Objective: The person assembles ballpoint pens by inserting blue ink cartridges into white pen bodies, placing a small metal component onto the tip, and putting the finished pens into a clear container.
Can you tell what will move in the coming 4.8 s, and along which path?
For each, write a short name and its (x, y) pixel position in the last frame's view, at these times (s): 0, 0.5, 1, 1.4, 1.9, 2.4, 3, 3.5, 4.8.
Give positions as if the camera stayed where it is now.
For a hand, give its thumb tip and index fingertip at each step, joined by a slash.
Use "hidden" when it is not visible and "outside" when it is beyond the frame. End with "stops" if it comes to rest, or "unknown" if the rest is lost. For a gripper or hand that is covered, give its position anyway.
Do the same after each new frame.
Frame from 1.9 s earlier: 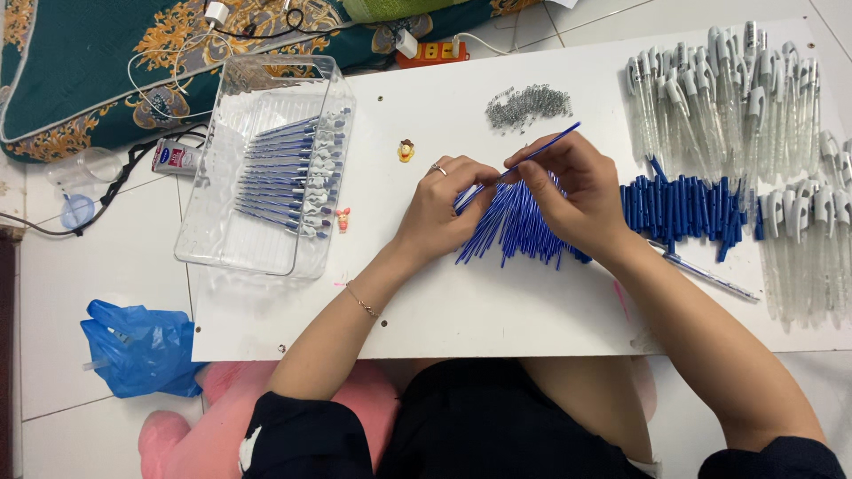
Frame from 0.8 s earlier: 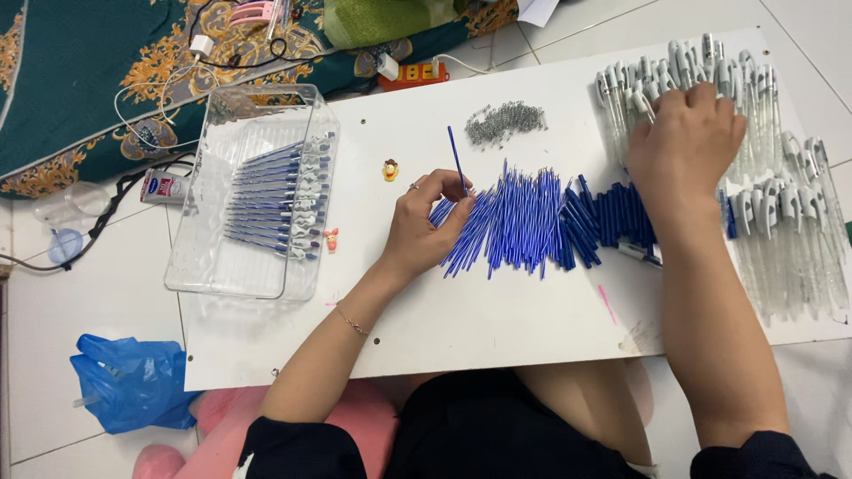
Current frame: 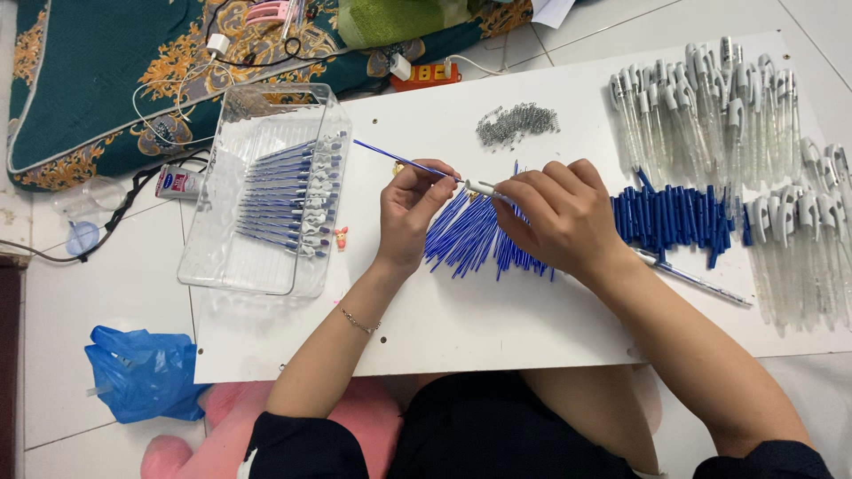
blue ink cartridge: (406, 162) (426, 168) (437, 142) (393, 124) hidden hidden hidden hidden hidden
white and clear pen body: (501, 196) (473, 204) (431, 186) (432, 195) (450, 190) (445, 199) (438, 171) (465, 203) (450, 211)
dark blue pen plunger: hidden hidden hidden hidden (575, 140) (521, 196) (522, 196) (518, 196) (519, 203)
left hand: (452, 179)/(454, 174) (486, 209)/(493, 187) (439, 192)/(451, 177) (414, 176)/(440, 153) (450, 200)/(470, 170) (481, 205)/(483, 197) (438, 177)/(439, 166) (479, 207)/(480, 193) (481, 211)/(473, 190)
right hand: (495, 194)/(500, 190) (486, 221)/(480, 210) (618, 164)/(634, 177) (602, 198)/(610, 202) (579, 137)/(573, 141) (538, 187)/(534, 188) (535, 189)/(530, 188) (537, 185)/(530, 185) (539, 190)/(531, 195)

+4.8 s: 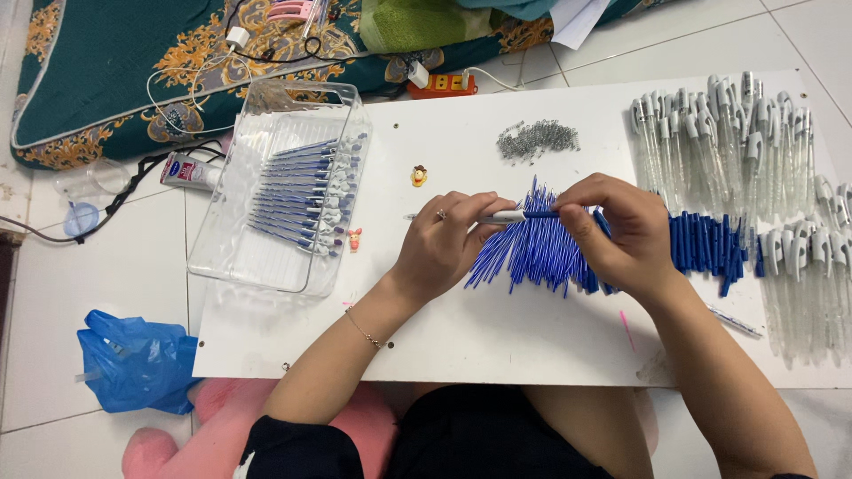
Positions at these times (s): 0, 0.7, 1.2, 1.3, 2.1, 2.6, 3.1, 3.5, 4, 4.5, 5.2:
white and clear pen body: (473, 217) (402, 183) (276, 196) hidden hidden hidden hidden hidden hidden hidden hidden
dark blue pen plunger: (542, 214) (477, 188) hidden hidden hidden hidden hidden hidden hidden hidden hidden
blue ink cartridge: hidden hidden hidden hidden (504, 226) (483, 199) (489, 204) (489, 203) (490, 206) (482, 202) (421, 162)
small metal spring: hidden hidden hidden hidden hidden (579, 149) (558, 164) (537, 180) (523, 192) (509, 178) (451, 199)
white and clear pen body: hidden hidden hidden hidden hidden hidden (606, 127) (606, 127) (606, 127) (606, 127) (588, 134)
left hand: (502, 220)/(499, 198) (444, 180)/(474, 173) (309, 200)/(327, 189) (319, 209)/(333, 198) (495, 226)/(505, 242) (484, 206)/(494, 222) (487, 211)/(495, 225) (480, 205)/(485, 202) (481, 206)/(488, 204) (482, 208)/(484, 205) (425, 165)/(444, 164)
right hand: (563, 203)/(554, 207) (545, 212)/(534, 207) (511, 234)/(504, 230) (509, 244)/(497, 238) (497, 247)/(491, 256) (593, 150)/(593, 142) (607, 149)/(614, 143) (557, 176)/(547, 181) (541, 182)/(534, 192) (578, 153)/(580, 136) (593, 144)/(599, 138)

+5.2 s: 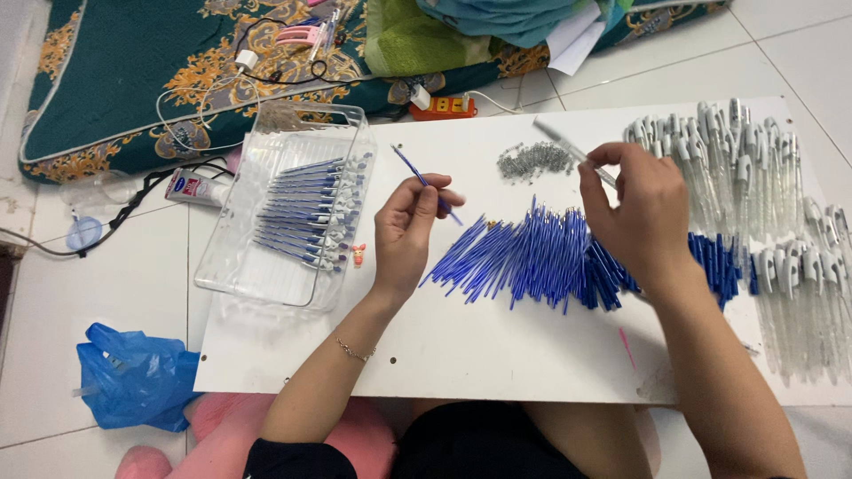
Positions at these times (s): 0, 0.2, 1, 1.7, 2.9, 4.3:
blue ink cartridge: (426, 184) (445, 198) (476, 221) hidden hidden hidden
white and clear pen body: (586, 160) (548, 181) (553, 186) (491, 219) (497, 248) (477, 236)
dark blue pen plunger: hidden hidden hidden hidden (597, 207) (519, 235)
left hand: (430, 186)/(448, 185) (449, 200)/(466, 204) (472, 219)/(487, 218) (472, 236)/(491, 215) (493, 247)/(501, 244) (482, 233)/(488, 225)
right hand: (591, 168)/(596, 163) (578, 174)/(562, 170) (583, 177)/(556, 176) (555, 226)/(551, 222) (595, 215)/(599, 225) (530, 238)/(516, 232)

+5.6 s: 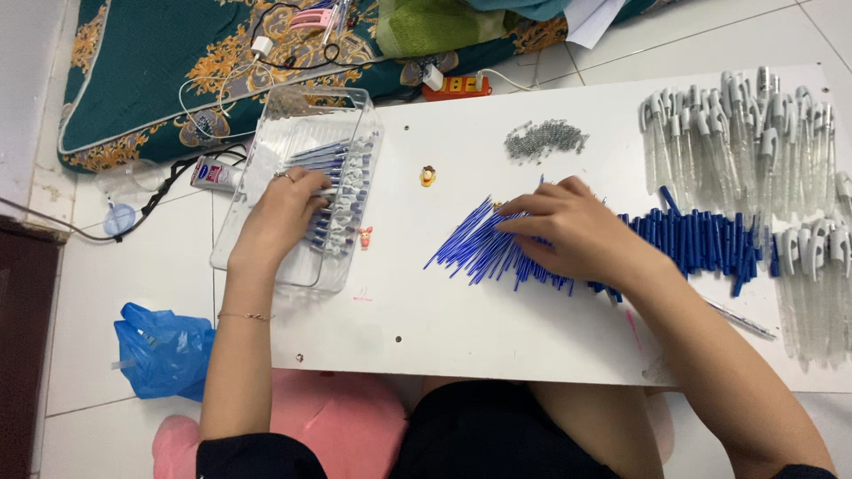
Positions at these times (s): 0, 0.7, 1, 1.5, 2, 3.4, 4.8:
blue ink cartridge: hidden (549, 209) (574, 159) (565, 165) (559, 170) (593, 145) (604, 138)
small metal spring: hidden hidden hidden hidden (482, 153) (538, 175) (539, 170)
left hand: (324, 199)/(327, 189) (476, 162)/(500, 151) (502, 159)/(517, 148) (481, 149)/(491, 143) (467, 150)/(483, 145) (537, 185)/(547, 167) (536, 174)/(538, 152)
right hand: (516, 240)/(497, 232) (530, 205)/(521, 202) (580, 158)/(574, 156) (571, 163)/(561, 161) (563, 169)/(554, 167) (576, 155)/(573, 150) (570, 156)/(571, 149)

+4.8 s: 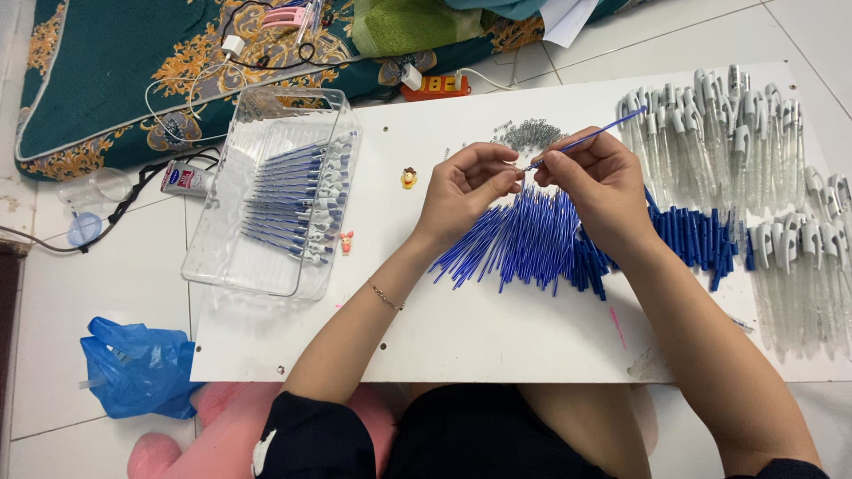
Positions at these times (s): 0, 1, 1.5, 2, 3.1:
blue ink cartridge: (583, 138) (665, 101) (608, 123) (572, 146) (477, 135)
small metal spring: (520, 170) (484, 164) (499, 166) (521, 172) (509, 173)
left hand: (518, 175)/(519, 153) (472, 161)/(487, 159) (494, 170)/(502, 161) (513, 181)/(522, 173) (498, 163)/(503, 163)
right hand: (551, 157)/(552, 149) (634, 102)/(634, 113) (565, 133)/(567, 131) (533, 158)/(535, 152) (637, 139)/(650, 142)

